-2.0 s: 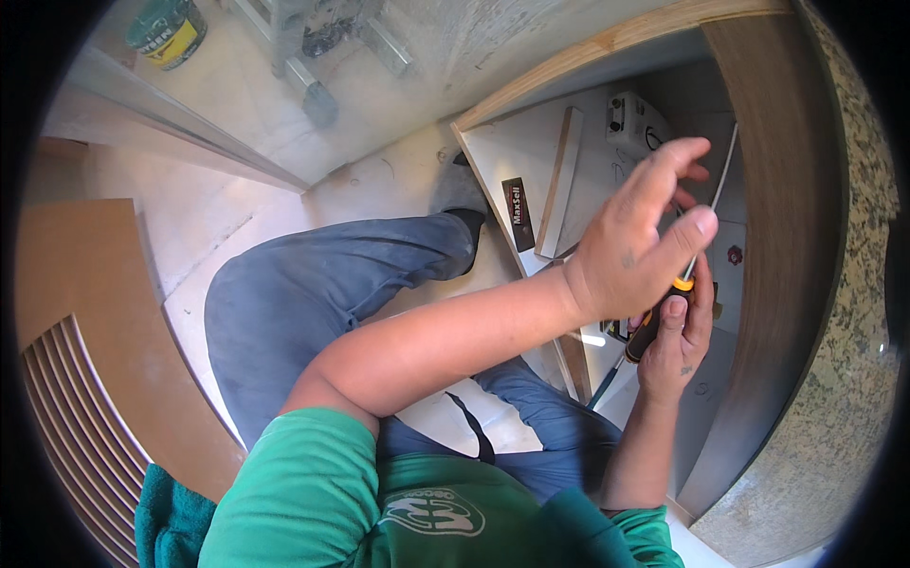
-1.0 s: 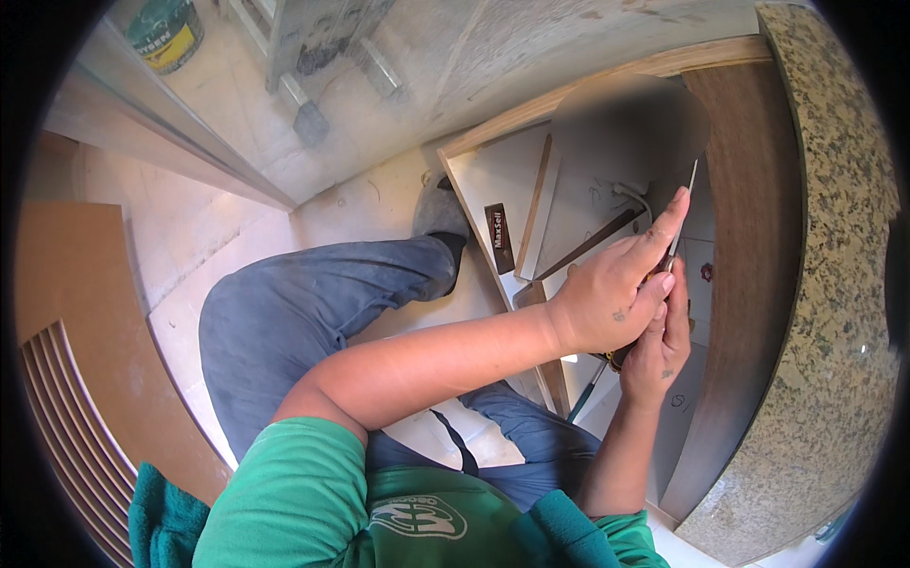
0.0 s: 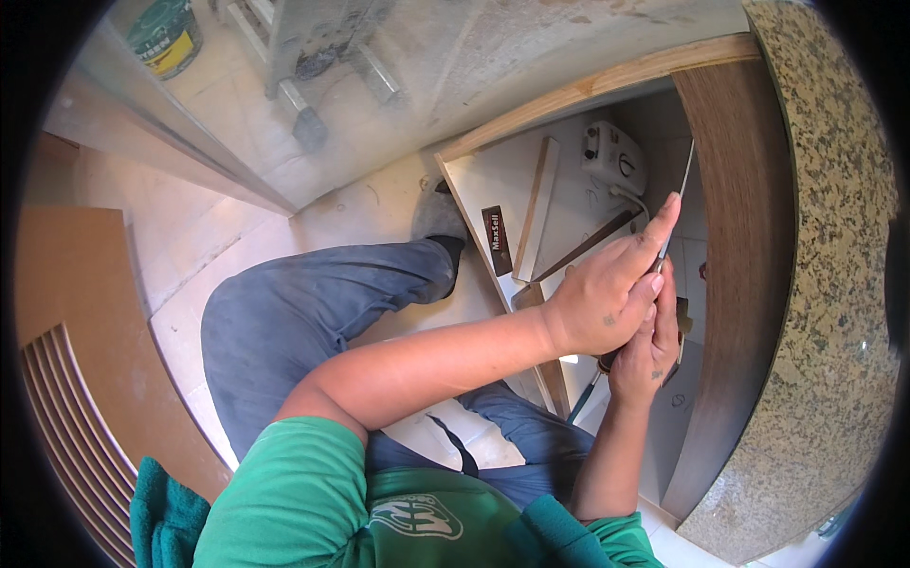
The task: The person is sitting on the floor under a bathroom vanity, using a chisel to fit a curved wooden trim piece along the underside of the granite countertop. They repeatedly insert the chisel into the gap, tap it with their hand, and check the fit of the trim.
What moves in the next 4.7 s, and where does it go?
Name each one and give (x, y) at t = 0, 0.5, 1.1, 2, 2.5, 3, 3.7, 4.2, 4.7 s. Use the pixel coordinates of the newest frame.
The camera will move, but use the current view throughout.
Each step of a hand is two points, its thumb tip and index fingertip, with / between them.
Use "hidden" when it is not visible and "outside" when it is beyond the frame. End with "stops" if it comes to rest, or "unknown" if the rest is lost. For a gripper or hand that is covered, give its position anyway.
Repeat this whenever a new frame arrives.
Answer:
left hand: (651, 280)/(665, 191) (649, 287)/(667, 203) (648, 281)/(667, 197) (648, 275)/(665, 184) (651, 268)/(663, 176) (653, 259)/(659, 162) (647, 272)/(662, 180) (650, 264)/(661, 169) (651, 259)/(658, 164)
right hand: (650, 299)/(662, 260) (648, 306)/(662, 269) (647, 300)/(659, 262) (643, 293)/(660, 253) (651, 284)/(664, 244) (651, 277)/(660, 236) (650, 289)/(664, 249) (648, 283)/(660, 242) (650, 274)/(660, 234)

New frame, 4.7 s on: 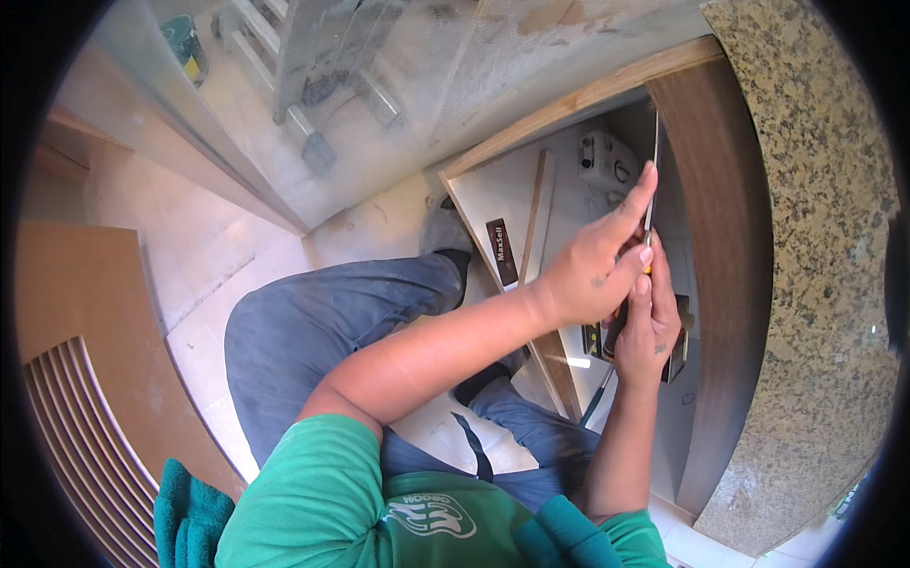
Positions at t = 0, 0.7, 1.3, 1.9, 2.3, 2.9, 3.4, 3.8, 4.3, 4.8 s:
metal file with black and yellow handle: (647, 237) (646, 228) (642, 216) (644, 232) (641, 229) (642, 225) (641, 223) (643, 224) (642, 227) (642, 215)
left hand: (643, 257)/(643, 168) (642, 246)/(640, 152) (639, 238)/(636, 143) (637, 252)/(642, 161) (636, 244)/(638, 155) (637, 243)/(636, 156) (633, 244)/(636, 152) (634, 244)/(639, 153) (636, 242)/(633, 154) (640, 235)/(631, 145)
right hand: (644, 270)/(652, 233) (642, 263)/(651, 226) (641, 254)/(648, 216) (638, 268)/(651, 231) (636, 264)/(647, 226) (635, 260)/(649, 223) (633, 260)/(646, 221) (634, 259)/(647, 221) (636, 262)/(647, 224) (636, 251)/(648, 215)

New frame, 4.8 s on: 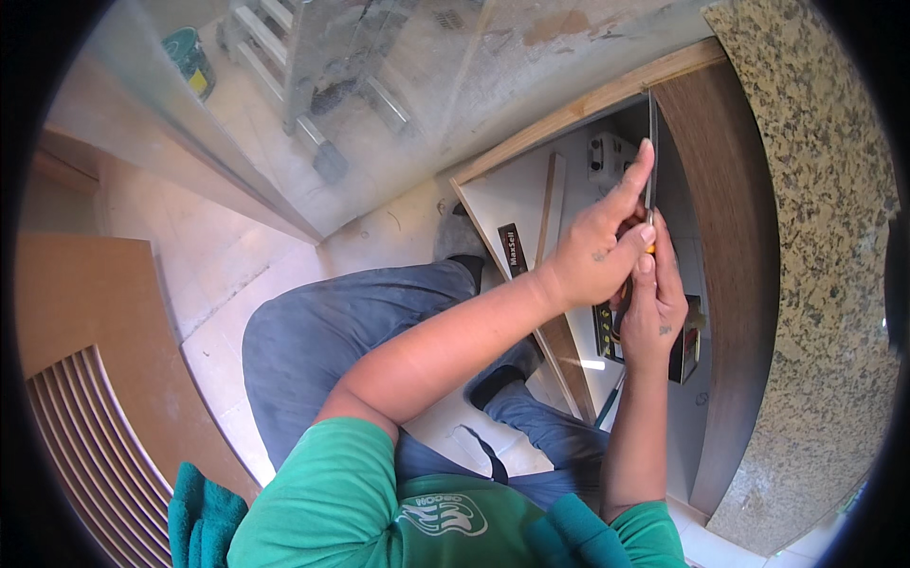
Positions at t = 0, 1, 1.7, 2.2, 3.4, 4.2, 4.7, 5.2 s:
metal file with black and yellow handle: (650, 217) (625, 378) (623, 373) (618, 368) (607, 367) stops
left hand: (648, 238)/(637, 148) (624, 104)/(617, 68) (613, 79)/(602, 75) (590, 72)/(577, 75) (639, 108)/(616, 84) (653, 146)/(635, 118) (659, 166)/(637, 129) (660, 195)/(655, 166)
right hand: (645, 254)/(656, 217) (626, 409)/(632, 379) (618, 403)/(628, 372) (612, 403)/(622, 374) (603, 402)/(611, 375) (605, 404)/(612, 376) stops

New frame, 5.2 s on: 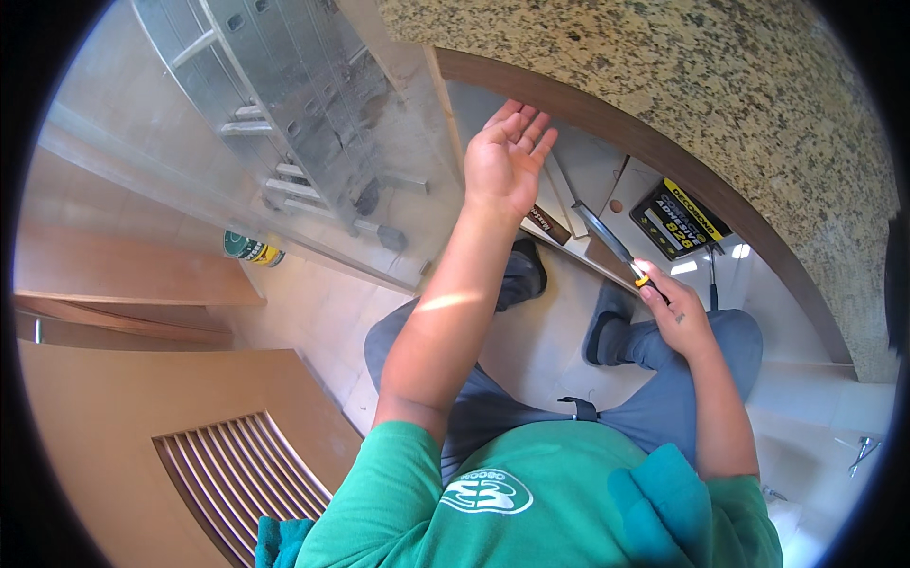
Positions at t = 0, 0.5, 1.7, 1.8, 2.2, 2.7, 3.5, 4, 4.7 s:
metal file with black and yellow handle: (626, 258) (629, 261) (616, 292) (616, 294) (611, 296) (610, 291) (619, 287) stops
left hand: (513, 115)/(518, 98) (558, 138)/(564, 129) (572, 268)/(583, 270) (567, 264)/(580, 270) (561, 260)/(577, 270) (552, 251)/(568, 269) (542, 245)/(557, 253) (565, 268)/(571, 235) (574, 277)/(571, 236)
right hand: (645, 290)/(640, 261) (649, 295)/(646, 265) (636, 330)/(641, 306) (635, 330)/(640, 307) (630, 331)/(639, 312) (634, 326)/(643, 305) (641, 322)/(649, 306) stops

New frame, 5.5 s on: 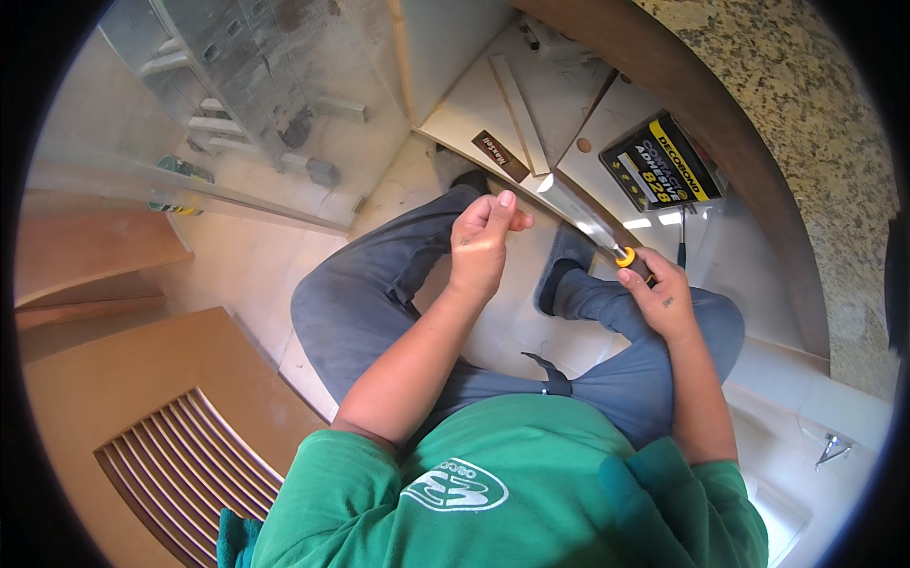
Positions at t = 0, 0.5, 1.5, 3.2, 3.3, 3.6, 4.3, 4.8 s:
metal file with black and yellow handle: (600, 234) (592, 238) (594, 231) (604, 228) (604, 227) (606, 225) (609, 213) (596, 221)
left hand: (507, 195)/(521, 213) (535, 214)/(547, 220) (526, 210)/(529, 214) (524, 227)/(520, 243) (525, 229)/(520, 242) (533, 229)/(513, 241) (584, 282)/(588, 273) (615, 550)/(650, 527)

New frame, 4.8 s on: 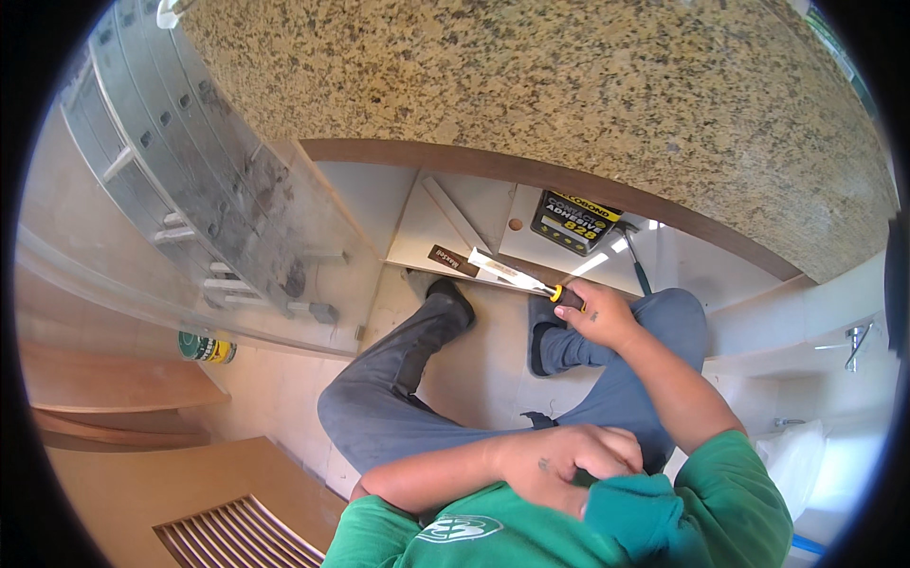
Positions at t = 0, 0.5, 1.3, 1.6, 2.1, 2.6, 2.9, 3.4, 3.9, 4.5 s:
metal file with black and yellow handle: (529, 283) (531, 285) (527, 286) (528, 286) (530, 287) (529, 286) (532, 287) (539, 286) (552, 258) (571, 253)
left hand: (588, 525)/(629, 501) outside outside/(724, 549) outside outside (704, 556)/(732, 536) (651, 562)/(688, 545) (558, 409)/(559, 410) (511, 365)/(497, 381) (511, 373)/(495, 372)
right hand: (559, 312)/(567, 294) (562, 313)/(571, 300) (561, 314)/(568, 297) (561, 315)/(567, 296) (565, 315)/(566, 294) (565, 316)/(568, 295) (570, 317)/(574, 292) (570, 315)/(577, 295) (584, 275)/(589, 256) (607, 265)/(613, 244)

